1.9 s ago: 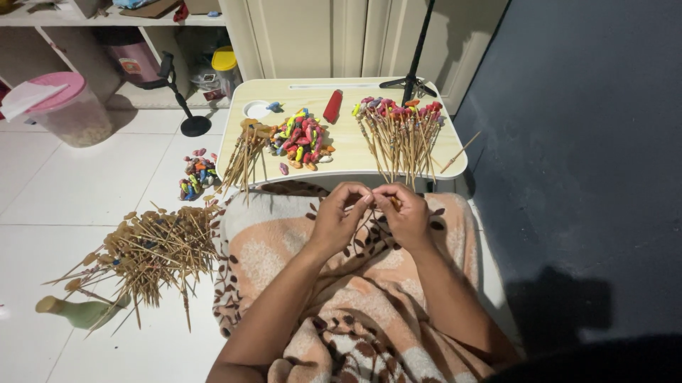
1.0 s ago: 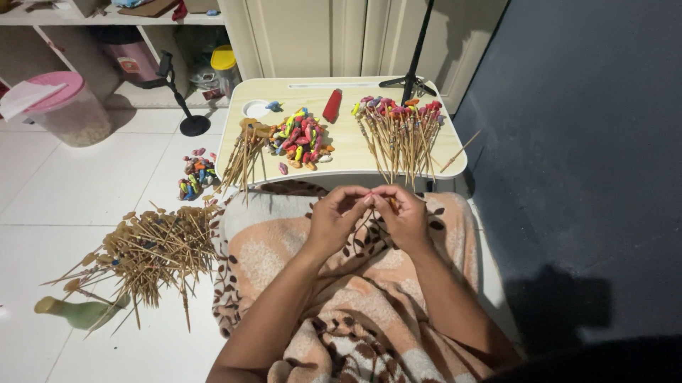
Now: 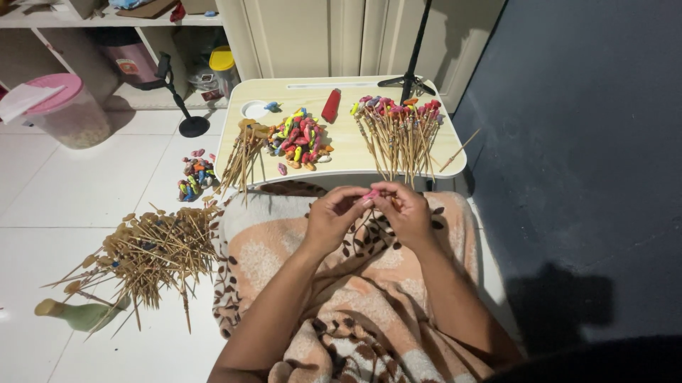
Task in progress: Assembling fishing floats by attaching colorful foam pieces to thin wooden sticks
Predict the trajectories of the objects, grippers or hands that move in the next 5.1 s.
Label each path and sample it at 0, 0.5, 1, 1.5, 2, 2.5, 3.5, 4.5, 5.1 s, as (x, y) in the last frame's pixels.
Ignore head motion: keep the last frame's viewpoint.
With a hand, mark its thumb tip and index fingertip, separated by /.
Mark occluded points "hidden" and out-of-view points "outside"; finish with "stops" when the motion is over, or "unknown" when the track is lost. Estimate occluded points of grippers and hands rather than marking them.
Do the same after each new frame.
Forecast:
left hand: (372, 206)/(367, 191) (369, 203)/(370, 192) (366, 199)/(366, 192) (365, 195)/(363, 189) (366, 199)/(365, 190) (364, 193)/(365, 186) (365, 196)/(364, 188) (363, 183)/(370, 170) (371, 189)/(367, 172)

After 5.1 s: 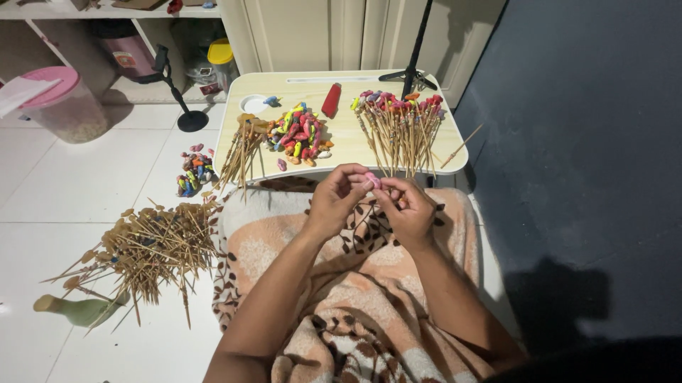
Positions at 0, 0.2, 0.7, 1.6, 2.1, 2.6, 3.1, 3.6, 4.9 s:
left hand: (373, 184)/(368, 167) (374, 186)/(373, 174) (371, 186)/(372, 179) (377, 191)/(376, 176) (373, 191)/(372, 183) stops

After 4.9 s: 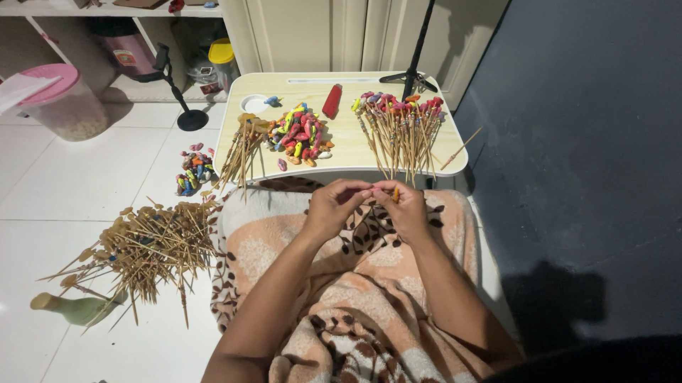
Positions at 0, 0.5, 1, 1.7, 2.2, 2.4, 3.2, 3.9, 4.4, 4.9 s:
pink foam float piece: (374, 189) (362, 178) hidden hidden hidden hidden hidden hidden hidden hidden
small orange hand tool: (395, 194) (392, 194) (399, 209) (399, 210) (399, 211) (399, 211) (409, 165) (391, 138) hidden hidden
left hand: (370, 197)/(370, 186) (359, 188)/(357, 179) (291, 145)/(284, 144) (289, 169)/(281, 158) (287, 172)/(281, 169) (287, 173)/(282, 168) (293, 178)/(286, 169) stops
right hand: (374, 192)/(374, 185) (379, 193)/(375, 182) (406, 201)/(385, 195) (405, 203)/(384, 196) (405, 204)/(383, 197) (405, 204)/(384, 196) (389, 169)/(388, 159) (387, 145)/(386, 129) (392, 138)/(395, 134) (388, 139)/(391, 137)

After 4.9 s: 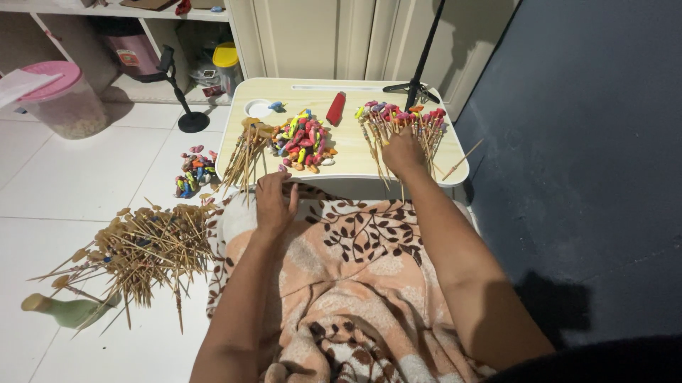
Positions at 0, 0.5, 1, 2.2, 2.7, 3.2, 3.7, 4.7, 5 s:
small orange hand tool: hidden hidden hidden (398, 139) (398, 141) (399, 140) (407, 136) (418, 174) (373, 189)
thin wooden stick: hidden hidden hidden hidden hidden hidden hidden (381, 177) (397, 161)
left hand: (295, 185)/(291, 176) (296, 185)/(290, 177) (296, 186)/(290, 176) (296, 185)/(291, 176) (296, 185)/(291, 176) (373, 194)/(370, 166) (378, 191)/(376, 168) (348, 195)/(347, 181) (351, 189)/(349, 175)
right hand: (391, 148)/(394, 145) (386, 144)/(393, 145) (394, 146)/(397, 148) (393, 143)/(392, 144) (393, 146)/(390, 144) (396, 142)/(394, 142) (400, 138)/(394, 138) (400, 167)/(398, 172) (371, 194)/(367, 179)

